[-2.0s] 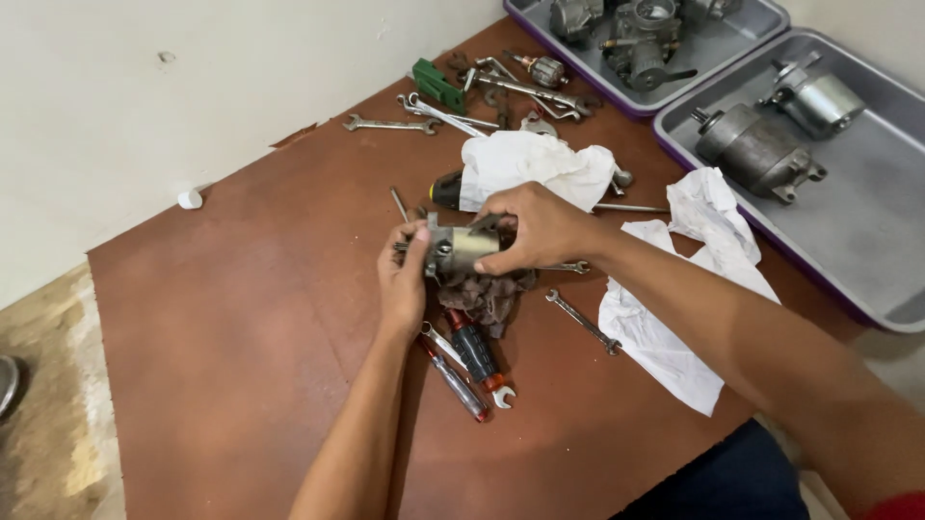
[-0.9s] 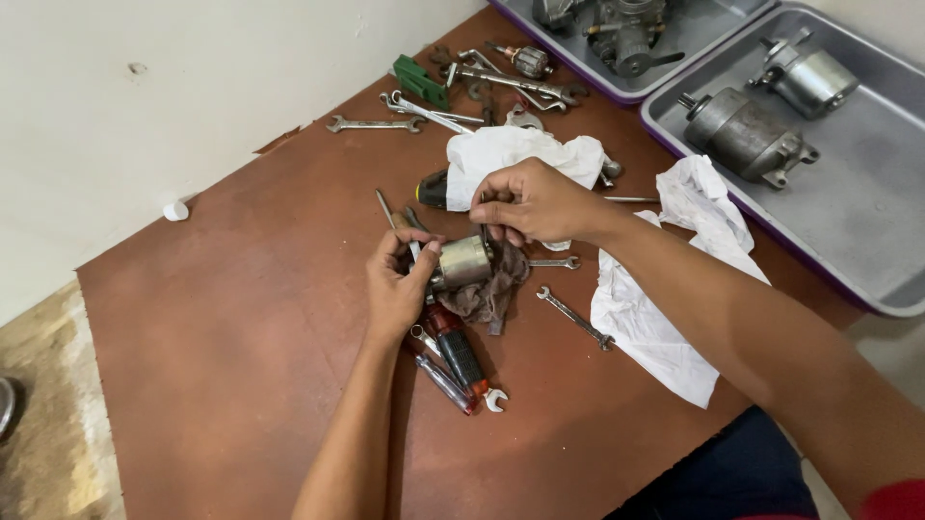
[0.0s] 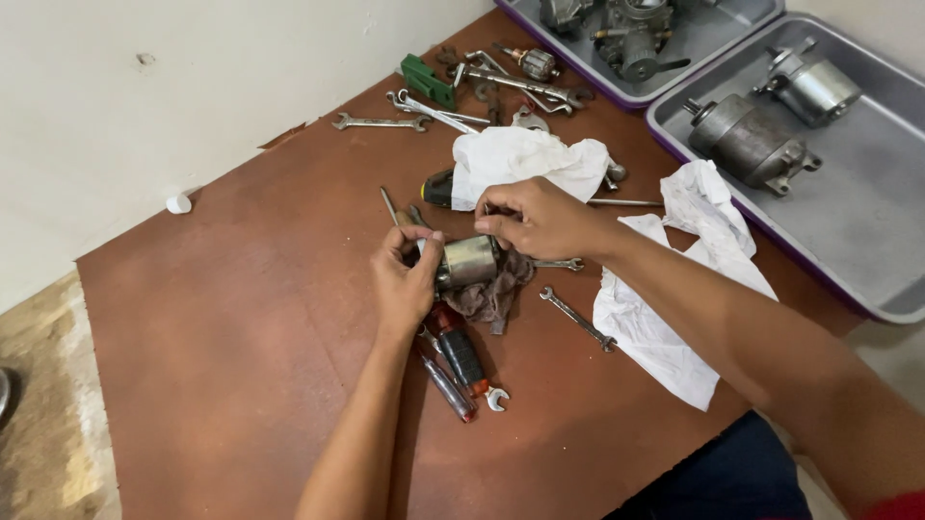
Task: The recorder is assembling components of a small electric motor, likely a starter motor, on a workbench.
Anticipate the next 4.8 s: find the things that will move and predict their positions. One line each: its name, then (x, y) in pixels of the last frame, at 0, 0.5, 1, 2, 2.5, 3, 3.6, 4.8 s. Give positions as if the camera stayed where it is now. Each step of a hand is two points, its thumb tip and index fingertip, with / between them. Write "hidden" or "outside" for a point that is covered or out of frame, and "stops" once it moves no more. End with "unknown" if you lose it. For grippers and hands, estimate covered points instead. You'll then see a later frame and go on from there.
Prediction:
flat grey ring spanner: (494, 243) (519, 249) (515, 241) (506, 235) (502, 227) (503, 229) (500, 228) (503, 219)
left hand: (437, 237)/(433, 238) (430, 234)/(429, 237) (430, 235)/(430, 237) (435, 238)/(433, 242) (435, 235)/(433, 239) (453, 237)/(453, 224) (485, 272)/(467, 236) (483, 266)/(464, 230)
right hand: (483, 222)/(485, 231) (500, 248)/(489, 240) (514, 242)/(507, 231) (502, 253)/(503, 245) (505, 232)/(503, 230) (504, 235)/(499, 224) (508, 234)/(504, 227) (514, 217)/(494, 214)

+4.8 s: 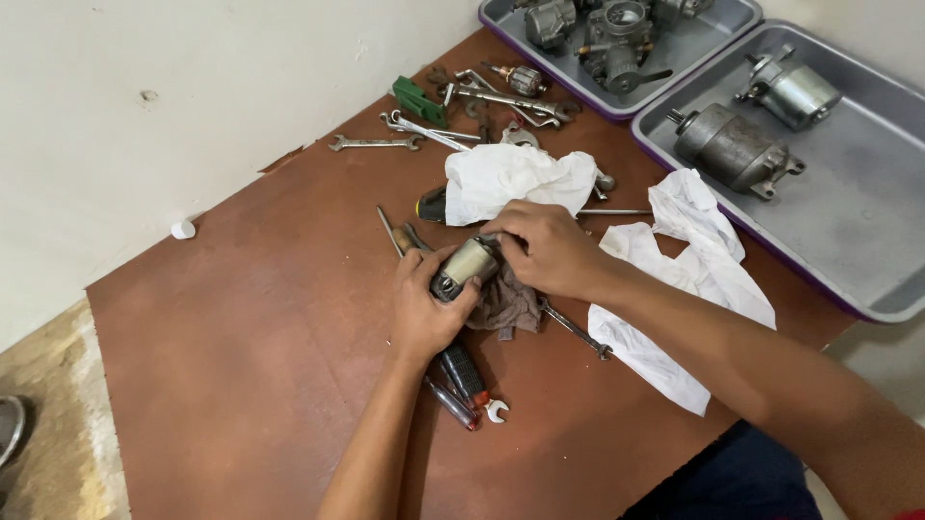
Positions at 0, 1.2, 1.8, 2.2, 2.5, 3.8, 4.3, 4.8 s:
left hand: (479, 283)/(459, 249) (486, 294)/(474, 241) stops
right hand: (507, 236)/(487, 234) (501, 243)/(478, 228) (510, 258)/(496, 247) (514, 247)/(507, 235) (515, 252)/(508, 242) (510, 262)/(501, 246) (518, 250)/(507, 235) (499, 244)/(506, 254)

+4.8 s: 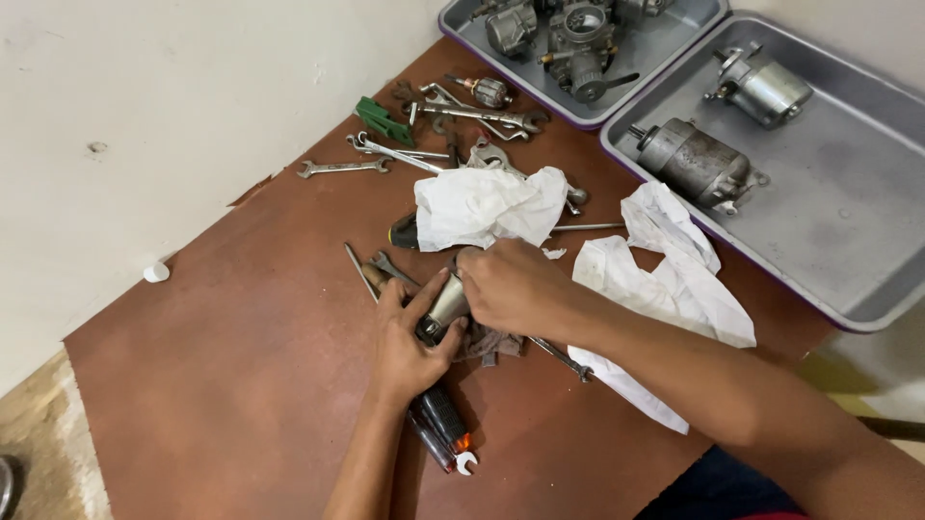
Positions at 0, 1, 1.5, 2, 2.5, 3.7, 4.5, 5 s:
small cylindrical starter motor: (447, 305) (444, 300) (436, 293) stops
left hand: (466, 324)/(449, 272) (461, 321)/(444, 268) (440, 300)/(429, 270) (424, 293)/(425, 270) (424, 292)/(427, 267) (419, 290)/(429, 269) (410, 288)/(424, 271) (427, 296)/(423, 276)
right hand: (469, 277)/(477, 286) (493, 277)/(490, 266) (504, 282)/(509, 286) (501, 287)/(499, 290) (485, 283)/(485, 285) (492, 306)/(481, 292) (487, 305)/(475, 289) (487, 293)/(478, 282)

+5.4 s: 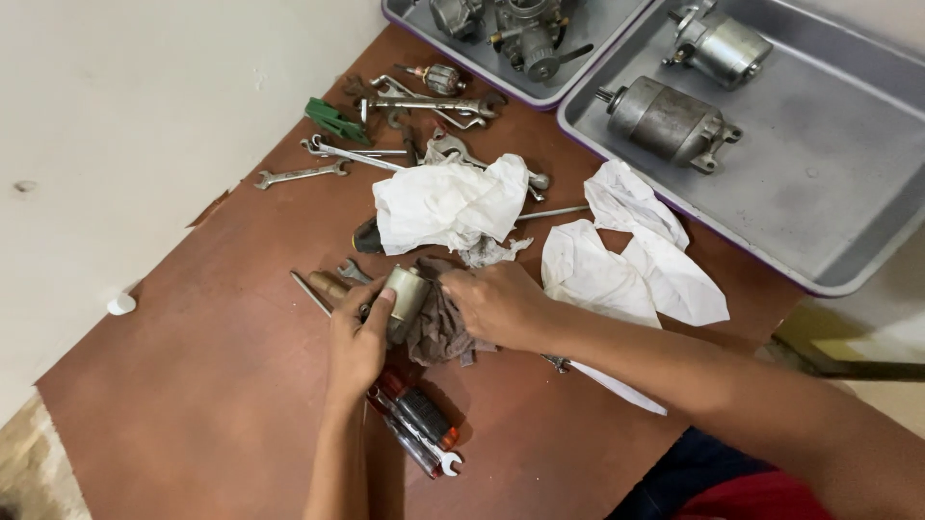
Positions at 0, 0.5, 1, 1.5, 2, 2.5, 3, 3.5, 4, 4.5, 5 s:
small cylindrical starter motor: (402, 300) (407, 299) (406, 300) (394, 296) (389, 307) (389, 338) (396, 339) (398, 339) (406, 343) (410, 348) (409, 337)
flat grey ring spanner: hidden hidden hidden (443, 287) (426, 296) (423, 329) (426, 331) (428, 328) (435, 332) (437, 337) (439, 323)
left hand: (390, 294)/(396, 280) (391, 298)/(396, 279) (432, 329)/(403, 286) (427, 319)/(380, 270) (429, 327)/(369, 287) (423, 345)/(366, 318) (427, 340)/(373, 321) (422, 344)/(375, 318) (427, 357)/(385, 322) (430, 358)/(395, 324) (428, 353)/(391, 317)
right hand: (458, 287)/(450, 289) (470, 305)/(448, 285) (471, 307)/(450, 283) (447, 298)/(430, 267) (425, 301)/(419, 316) (429, 336)/(418, 347) (430, 333)/(423, 356) (433, 325)/(440, 352) (436, 328)/(462, 343) (442, 337)/(469, 338) (441, 319)/(466, 327)

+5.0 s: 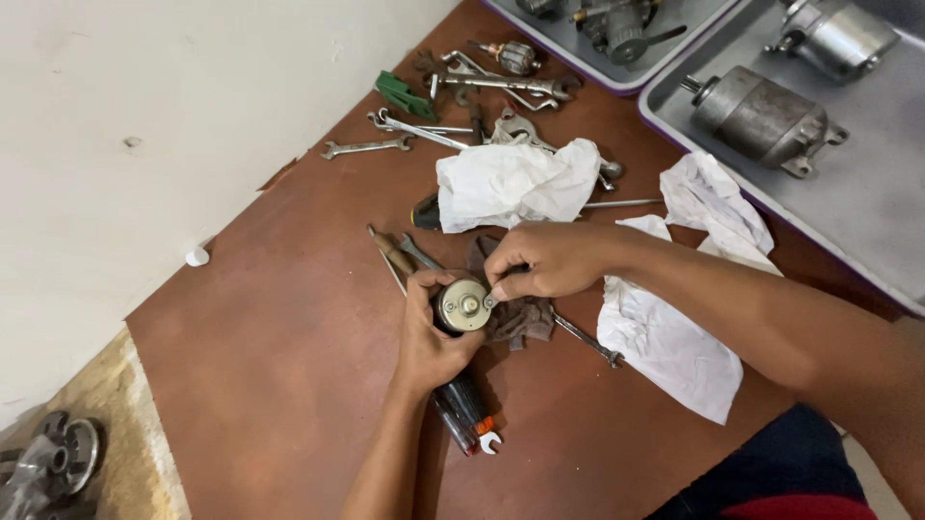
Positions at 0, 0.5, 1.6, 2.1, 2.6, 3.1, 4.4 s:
flat grey ring spanner: (496, 296) (514, 280) (525, 279) (525, 279) (525, 279) (525, 279) hidden
small chrome wrench: hidden hidden (567, 277) (558, 247) (571, 231) (565, 234) (515, 285)
left hand: (480, 325)/(449, 286) (479, 319)/(445, 280) (476, 311)/(435, 273) (480, 312)/(434, 272) (481, 313)/(440, 271) stops
right hand: (500, 292)/(523, 302) (526, 275)/(508, 276) (595, 288)/(591, 273) (585, 228)/(577, 211) (593, 199)/(588, 174) (585, 205)/(579, 182) (501, 303)/(502, 293)

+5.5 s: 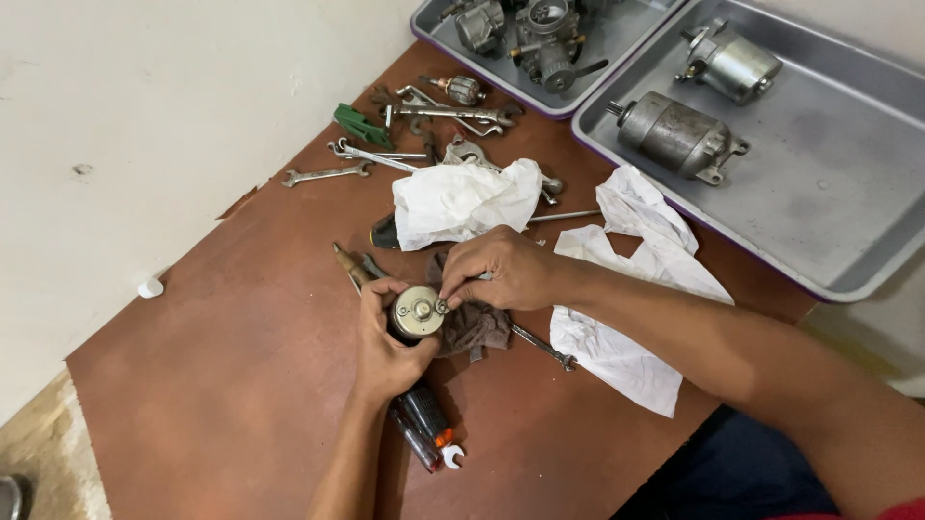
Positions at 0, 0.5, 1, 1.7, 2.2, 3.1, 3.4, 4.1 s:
small chrome wrench: (470, 285) (458, 309) (464, 281) (456, 298) (460, 297) (460, 310) (454, 285) (455, 284)
left hand: (435, 332)/(402, 292) (442, 343)/(417, 295) (434, 326)/(401, 286) (437, 325)/(399, 286) (438, 334)/(405, 292) (439, 342)/(417, 296) (434, 326)/(400, 289) (436, 310)/(386, 285)
right hand: (451, 303)/(444, 302) (455, 311)/(452, 311) (459, 295)/(455, 288) (449, 307)/(453, 299) (452, 307)/(458, 309) (455, 311)/(476, 314) (454, 295)/(451, 287) (448, 294)/(445, 291)

